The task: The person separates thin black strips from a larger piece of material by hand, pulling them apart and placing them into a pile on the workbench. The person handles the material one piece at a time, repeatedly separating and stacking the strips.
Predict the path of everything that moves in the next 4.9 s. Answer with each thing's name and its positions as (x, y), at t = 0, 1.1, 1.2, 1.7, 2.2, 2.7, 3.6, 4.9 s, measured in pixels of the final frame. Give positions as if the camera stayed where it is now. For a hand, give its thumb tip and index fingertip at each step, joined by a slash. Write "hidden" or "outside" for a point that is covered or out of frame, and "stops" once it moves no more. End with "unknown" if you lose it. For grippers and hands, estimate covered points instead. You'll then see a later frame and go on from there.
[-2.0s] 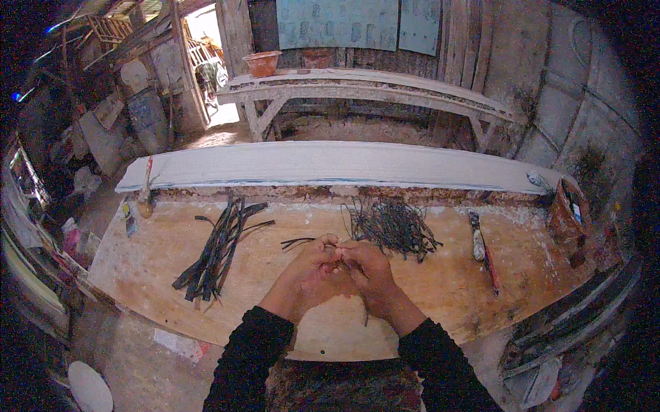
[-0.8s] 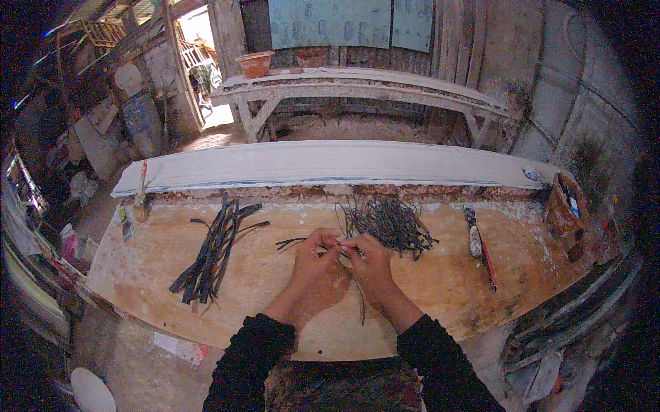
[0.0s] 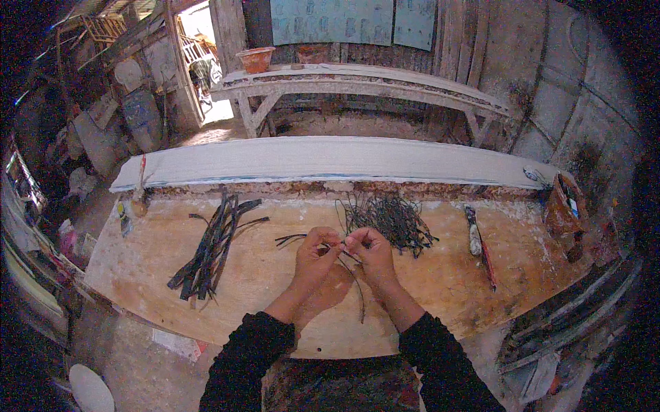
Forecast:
black strip split into thin strands: (342, 244) (341, 249) (340, 249) (342, 250) (342, 251) (341, 249) (345, 252) (341, 268)
left hand: (342, 247)/(336, 235) (337, 247)/(330, 231) (338, 247)/(329, 231) (343, 247)/(342, 243) (340, 245)/(340, 241) (339, 245)/(335, 241) (345, 245)/(342, 239) (339, 266)/(339, 264)
right hand: (347, 240)/(348, 240) (345, 247)/(345, 243) (344, 247)/(346, 244) (345, 247)/(345, 248) (346, 242)/(343, 241) (344, 243)/(343, 242) (345, 246)/(348, 243) (344, 264)/(345, 256)

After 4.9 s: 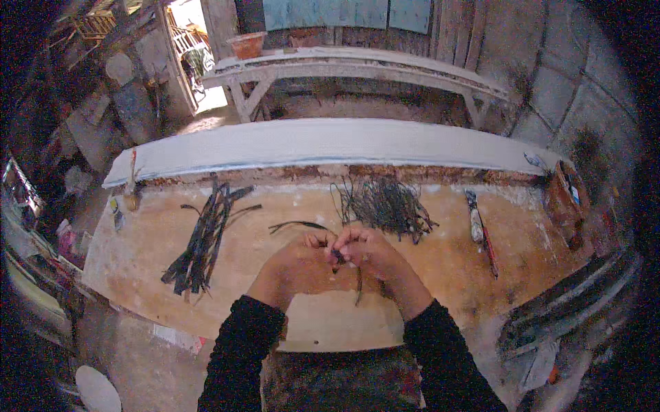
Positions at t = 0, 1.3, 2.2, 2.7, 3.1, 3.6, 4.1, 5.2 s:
black strip split into thin strands: (336, 256) (340, 254) (341, 267) (350, 240) (345, 242) (339, 227) (335, 222) (342, 221)
left hand: (334, 254)/(335, 252) (345, 245)/(343, 239) (333, 248)/(331, 244) (341, 239)/(339, 229) (339, 234)/(335, 228) (330, 228)/(325, 222) (320, 222)/(316, 217) (324, 228)/(316, 226)
right hand: (340, 252)/(340, 244) (342, 238)/(346, 232) (343, 243)/(350, 236) (360, 215)/(362, 208) (339, 228)/(347, 211) (348, 222)/(350, 213) (358, 219)/(353, 213) (367, 217)/(368, 210)

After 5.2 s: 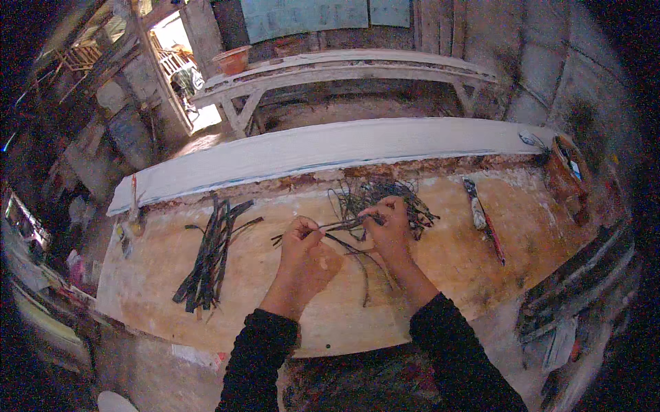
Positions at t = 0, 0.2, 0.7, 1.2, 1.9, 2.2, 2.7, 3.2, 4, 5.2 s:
black strip split into thin strands: (341, 225) (327, 226) (321, 244) (340, 237) (326, 226) (318, 245) (347, 233) (354, 228) (324, 244) (343, 223)
left hand: (324, 234)/(316, 233) (309, 227)/(305, 226) (306, 226)/(305, 223) (329, 234)/(322, 220) (310, 226)/(305, 226) (306, 222)/(303, 223) (338, 242)/(337, 240) (343, 250)/(338, 249) (310, 224)/(309, 225) (330, 235)/(325, 232)
right hand: (365, 218)/(366, 211) (350, 231)/(355, 228) (335, 254)/(330, 256) (347, 232)/(354, 229) (348, 230)/(348, 226) (330, 258)/(326, 258) (348, 230)/(350, 225) (369, 210)/(367, 206) (334, 261)/(331, 255) (365, 218)/(366, 212)

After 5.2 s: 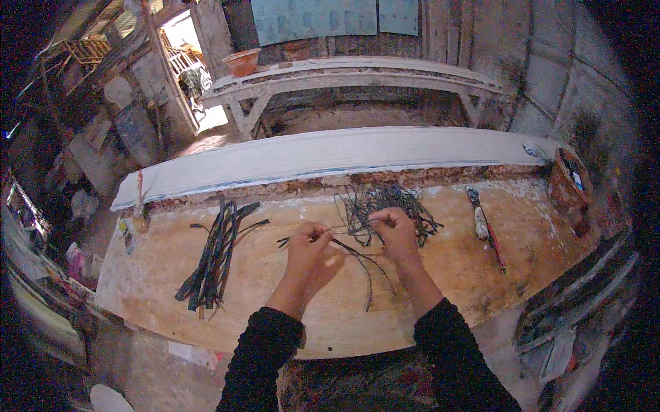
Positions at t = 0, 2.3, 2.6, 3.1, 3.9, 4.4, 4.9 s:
black strip split into thin strands: (349, 228) (321, 242) (315, 245) (331, 239) (365, 242) (312, 245) (321, 248)
left hand: (335, 239)/(331, 237) (310, 224)/(306, 227) (312, 223)/(308, 225) (326, 234)/(324, 230) (363, 266)/(359, 264) (304, 222)/(300, 224) (320, 229)/(316, 227)
right hand: (370, 224)/(372, 218) (334, 263)/(333, 257) (324, 274)/(319, 270) (340, 252)/(346, 250) (369, 218)/(371, 214) (324, 272)/(322, 266) (328, 269)/(332, 263)

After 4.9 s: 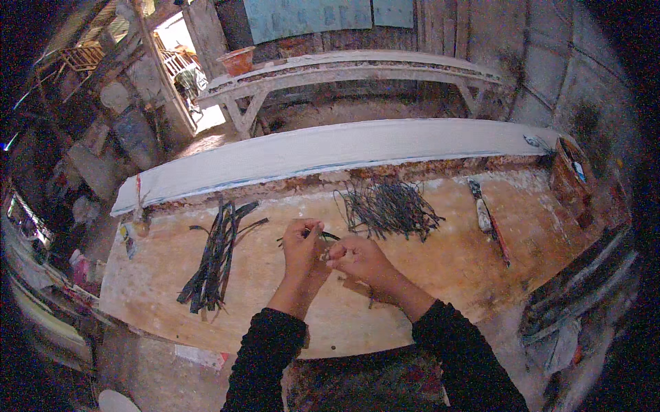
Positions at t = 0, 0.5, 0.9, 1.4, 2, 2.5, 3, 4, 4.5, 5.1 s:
black strip split into thin strands: (326, 245) (373, 234) (377, 243) (327, 226) (323, 236) (402, 207) hidden hidden hidden hidden
flat black strip: (333, 237) (333, 237) (333, 237) (333, 237) (333, 237) (333, 237) (341, 241) (349, 209) (352, 201) (324, 198)
left hand: (324, 225)/(320, 223) (367, 258)/(366, 260) (378, 272)/(377, 272) (303, 217)/(304, 220) (306, 213)/(307, 218) (319, 232)/(318, 225) (322, 235)/(320, 233) (313, 221)/(311, 219) (312, 223)/(312, 221) (344, 234)/(347, 231)
right hand: (333, 266)/(337, 260) (376, 211)/(378, 208) (370, 215)/(372, 212) (350, 240)/(356, 239) (337, 259)/(345, 258) (393, 205)/(400, 202) (365, 251)/(369, 245) (394, 204)/(389, 192) (405, 196)/(402, 180) (352, 235)/(353, 238)

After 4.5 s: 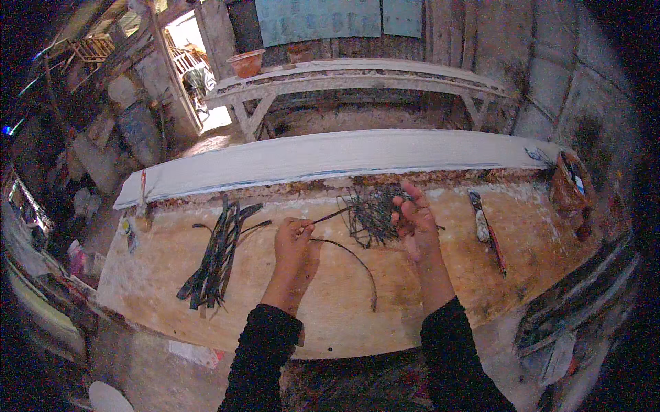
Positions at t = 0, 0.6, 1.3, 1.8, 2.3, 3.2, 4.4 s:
flat black strip: (353, 206) (330, 202) (343, 203) (352, 205) (344, 205) (311, 209) (301, 221)
left hand: (312, 228)/(311, 226) (343, 239)/(346, 236) (348, 241)/(347, 238) (351, 244)/(351, 238) (351, 246)/(351, 236) (336, 239)/(334, 228) (339, 237)/(338, 229)
right hand: (403, 203)/(400, 188) (351, 240)/(351, 243) (350, 240)/(353, 241) (352, 240)/(354, 240) (351, 240)/(354, 241) (348, 252)/(341, 242) (347, 243)/(347, 241)

